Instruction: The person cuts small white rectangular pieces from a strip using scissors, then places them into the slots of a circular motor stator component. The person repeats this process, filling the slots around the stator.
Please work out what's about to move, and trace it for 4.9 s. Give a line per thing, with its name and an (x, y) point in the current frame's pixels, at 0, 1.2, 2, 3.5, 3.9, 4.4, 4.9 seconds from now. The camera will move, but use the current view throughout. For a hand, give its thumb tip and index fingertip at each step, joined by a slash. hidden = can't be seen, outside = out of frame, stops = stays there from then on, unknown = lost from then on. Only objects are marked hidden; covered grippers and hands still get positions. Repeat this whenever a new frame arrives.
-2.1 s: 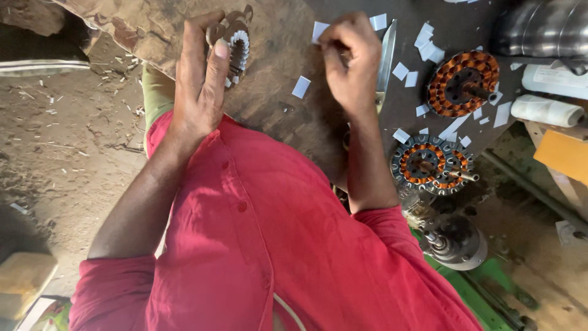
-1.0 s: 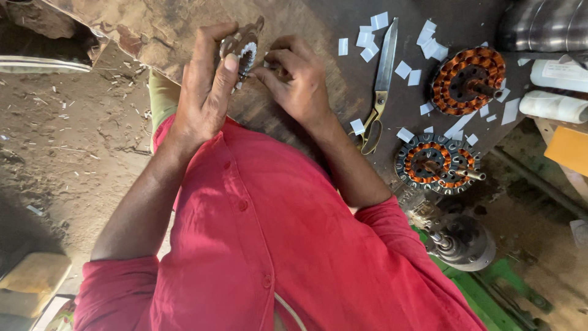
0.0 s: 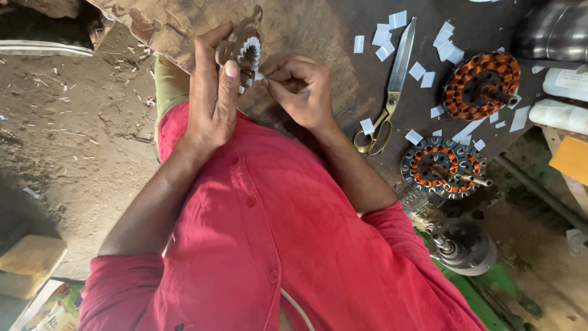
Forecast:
round metal stator with white slot liners: (245, 51) (243, 59) (282, 76) (285, 78) (282, 76) (277, 64) (295, 46)
small white paper piece: (258, 76) (250, 86) hidden hidden hidden hidden hidden
left hand: (230, 64)/(224, 31) (234, 76)/(223, 37) (257, 92)/(260, 49) (269, 77)/(272, 35) (272, 84)/(278, 28) (270, 82)/(264, 18) (316, 61)/(301, 30)
right hand: (267, 82)/(271, 81) (258, 83)/(265, 63) (295, 76)/(306, 54) (291, 76)/(304, 57) (297, 77)/(307, 54) (288, 71)/(304, 48) (293, 77)/(310, 39)

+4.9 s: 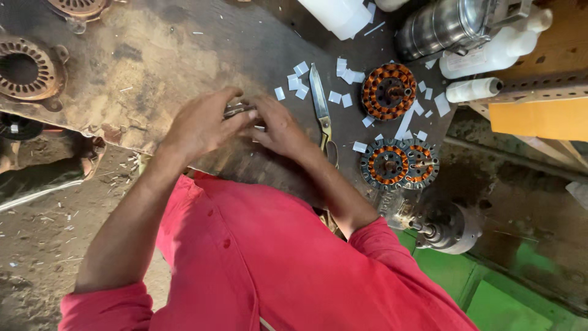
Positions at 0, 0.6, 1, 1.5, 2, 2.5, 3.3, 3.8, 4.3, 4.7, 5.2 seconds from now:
round metal stator with white slot liners: (239, 109) (198, 116) (203, 117) (203, 118) (196, 121) (190, 128) (195, 126) (195, 126) (197, 125) (199, 126) (193, 124)
small white paper piece: (300, 68) (305, 66) (228, 132) (223, 134) hidden hidden hidden hidden hidden hidden hidden
left hand: (255, 113)/(241, 98) (188, 116)/(189, 93) (193, 111)/(193, 93) (195, 116)/(193, 98) (190, 119)/(189, 103) (185, 125)/(182, 108) (194, 125)/(188, 110) (190, 125)/(186, 109) (198, 123)/(188, 105) (191, 124)/(185, 108) (191, 123)/(180, 108)
right hand: (246, 131)/(248, 102) (309, 69)/(311, 65) (235, 139)/(233, 128) (232, 135)/(232, 134) (218, 137)/(222, 136) (223, 142)/(221, 135) (219, 146)/(225, 128) (217, 145)/(226, 127) (222, 144)/(227, 127) (219, 144)/(225, 124) (217, 167)/(211, 139)

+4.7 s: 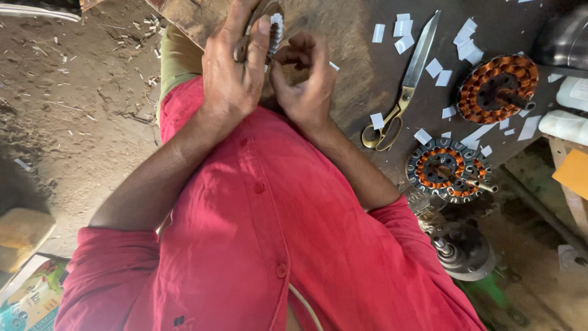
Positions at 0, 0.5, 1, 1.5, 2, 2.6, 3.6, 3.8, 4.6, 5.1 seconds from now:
round metal stator with white slot liners: (269, 30) (266, 25) (300, 25) (295, 26) (289, 14) (276, 22) (271, 26) (270, 29) (270, 32) (299, 10)
small white paper piece: (434, 68) (434, 68) (434, 68) (434, 68) (394, 63) (338, 56) (290, 57) (280, 57) hidden hidden
left hand: (261, 22)/outside (265, 23)/outside (273, 37)/(270, 21) outside (276, 14)/outside (267, 22)/outside (260, 41)/(252, 0) (259, 47)/(249, 9) (261, 50)/(248, 5) (295, 47)/outside
right hand: (276, 62)/(297, 39) (265, 92)/(275, 54) (286, 78)/(293, 58) (276, 77)/(291, 53) (439, 58)/(449, 48) (349, 66)/(355, 56) (279, 58)/(286, 57) (289, 64)/(292, 58) (327, 55)/(335, 42) (407, 53)/(422, 32)

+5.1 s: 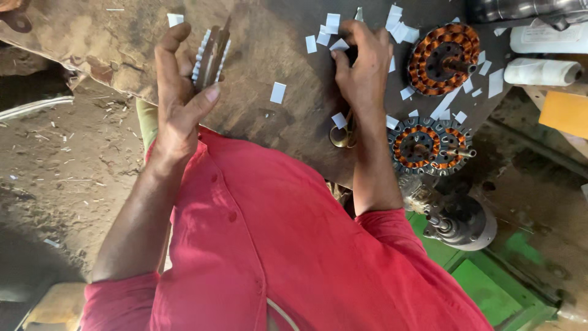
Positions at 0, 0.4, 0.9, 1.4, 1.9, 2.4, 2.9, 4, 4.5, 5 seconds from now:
round metal stator with white slot liners: (211, 57) (207, 57) (207, 52) (199, 54) (195, 56) (201, 51) (199, 57) (194, 65) (189, 68) (188, 66)
small white paper piece: (339, 45) (276, 69) hidden hidden hidden hidden hidden hidden hidden hidden
small white paper piece: (333, 23) (333, 23) (333, 23) (333, 23) (333, 23) (333, 23) (331, 18) (222, 78) (212, 79) hidden
left hand: (218, 90)/(186, 30) (186, 52)/(183, 19) (189, 50)/(182, 18) (183, 54)/(177, 22) (183, 57)/(168, 20) (200, 61)/(188, 28) (196, 52)/(191, 25) (178, 59)/(175, 39) (178, 64)/(167, 39) (178, 62)/(165, 33)
right hand: (337, 54)/(342, 33) (282, 75)/(284, 65) (228, 77)/(230, 73) (222, 71)/(224, 67) (224, 72)/(226, 62) (304, 38)/(308, 35) (336, 26)/(327, 7) (228, 81)/(233, 82) (215, 87)/(219, 82) (219, 84)/(221, 69)

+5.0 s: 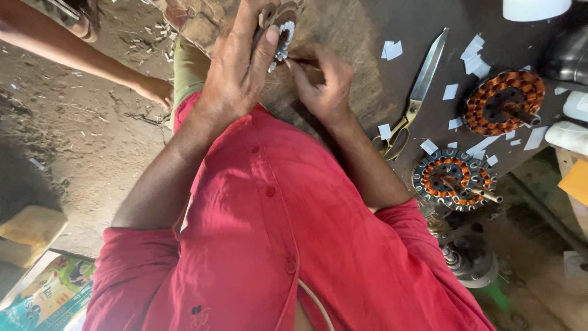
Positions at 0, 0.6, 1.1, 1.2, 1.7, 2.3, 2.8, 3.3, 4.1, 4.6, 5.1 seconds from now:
round metal stator with white slot liners: (280, 35) (276, 43) (279, 48) (277, 50) (275, 46) (295, 39) (293, 43) (290, 40) (274, 33) (277, 48) (282, 52)
left hand: (272, 28)/outside (270, 40)/(265, 13) (271, 47)/(268, 21) (268, 50)/(265, 18) (267, 44)/outside (265, 51)/(263, 40) (262, 42)/(263, 36) outside (272, 11)/outside (267, 45)/(274, 9) (266, 41)/(281, 6)
right hand: (288, 61)/(297, 47) (287, 68)/(307, 49) (283, 67)/(302, 53) (281, 66)/(302, 52) (278, 89)/(280, 60) (275, 85)/(290, 64) (275, 87)/(290, 68) (269, 83)/(287, 66) (343, 88)/(358, 74) (387, 62)/(394, 53) (388, 65)/(392, 59)

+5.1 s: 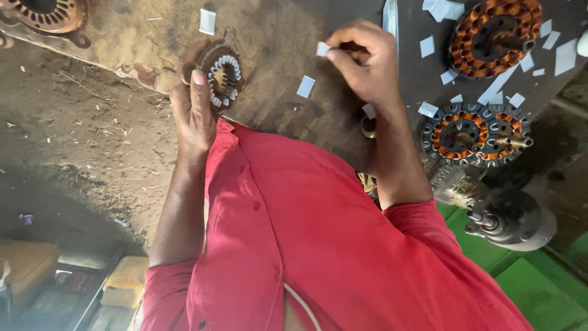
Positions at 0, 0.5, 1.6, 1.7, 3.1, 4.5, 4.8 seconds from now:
small white paper piece: (323, 49) (237, 89) (234, 87) (235, 90) hidden hidden hidden
left hand: (197, 75)/(207, 42) (197, 73)/(203, 43) (207, 73)/(207, 48) (205, 74)/(205, 47) (206, 77)/(209, 52) (219, 79)/(220, 53) (213, 78)/(218, 53)
right hand: (331, 52)/(331, 46) (248, 94)/(247, 89) (240, 93)/(243, 88) (244, 96)/(244, 87) unknown

